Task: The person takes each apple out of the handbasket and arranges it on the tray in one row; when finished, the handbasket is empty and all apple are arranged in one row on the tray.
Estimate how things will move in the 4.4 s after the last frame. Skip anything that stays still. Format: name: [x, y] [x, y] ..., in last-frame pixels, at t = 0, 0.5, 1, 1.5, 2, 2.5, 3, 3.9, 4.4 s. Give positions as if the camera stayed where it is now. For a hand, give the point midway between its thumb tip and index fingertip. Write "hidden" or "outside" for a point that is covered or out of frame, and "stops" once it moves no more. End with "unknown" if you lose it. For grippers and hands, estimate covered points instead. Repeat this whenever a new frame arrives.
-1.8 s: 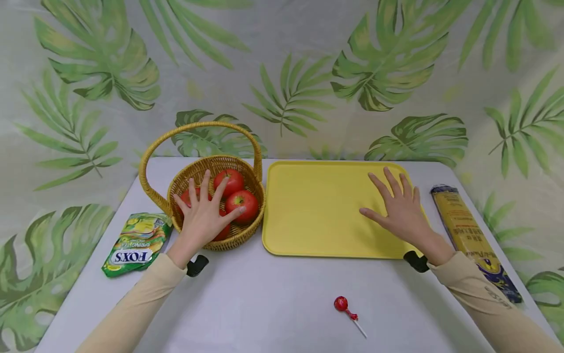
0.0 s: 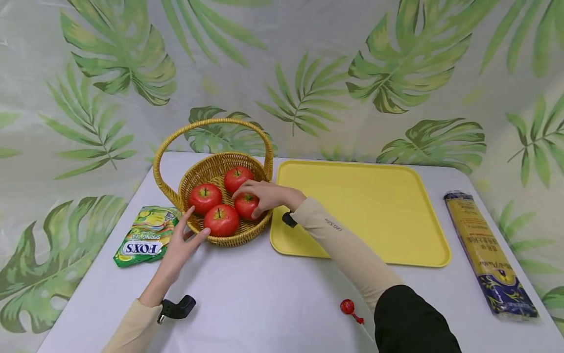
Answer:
red apple: [249, 205] [250, 206] [246, 201] [255, 194] [294, 184] [299, 194] stops
right hand: [248, 207] [247, 209] [247, 203] [254, 193] [293, 181] [299, 192] [297, 192] [255, 195] [226, 217]

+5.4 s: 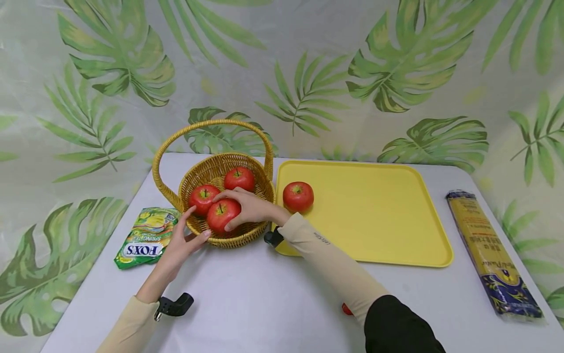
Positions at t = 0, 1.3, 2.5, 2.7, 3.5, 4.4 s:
red apple: [224, 217] [320, 185] [334, 201] stops
right hand: [224, 214] [322, 179] [337, 195] [336, 188] [260, 180] [232, 171]

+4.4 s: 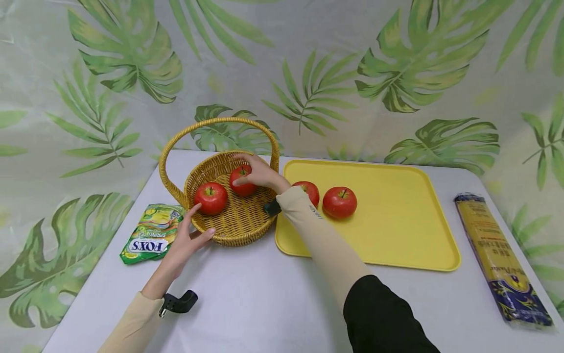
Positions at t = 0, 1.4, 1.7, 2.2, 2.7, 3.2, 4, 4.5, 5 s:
red apple: [244, 181] [239, 180] [237, 180] [260, 183] [317, 178] [369, 184] [379, 206] stops
right hand: [238, 170] [237, 174] [236, 176] [260, 179] [319, 174] [372, 178] [381, 200] [380, 199] [382, 187]

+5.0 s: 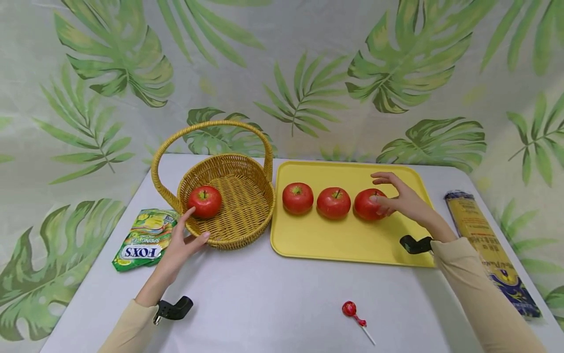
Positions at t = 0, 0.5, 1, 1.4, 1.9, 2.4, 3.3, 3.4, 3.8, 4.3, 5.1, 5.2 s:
red apple: [204, 202] [204, 202] [204, 202] [204, 202] [204, 202] [204, 202] [211, 195] [215, 194] [228, 191] [262, 185] [351, 179] [368, 180]
right hand: [374, 186] [320, 187] [256, 187] [221, 187] [210, 191] [209, 197] [213, 190] [215, 190] [228, 187] [264, 180] [354, 174] [371, 174]

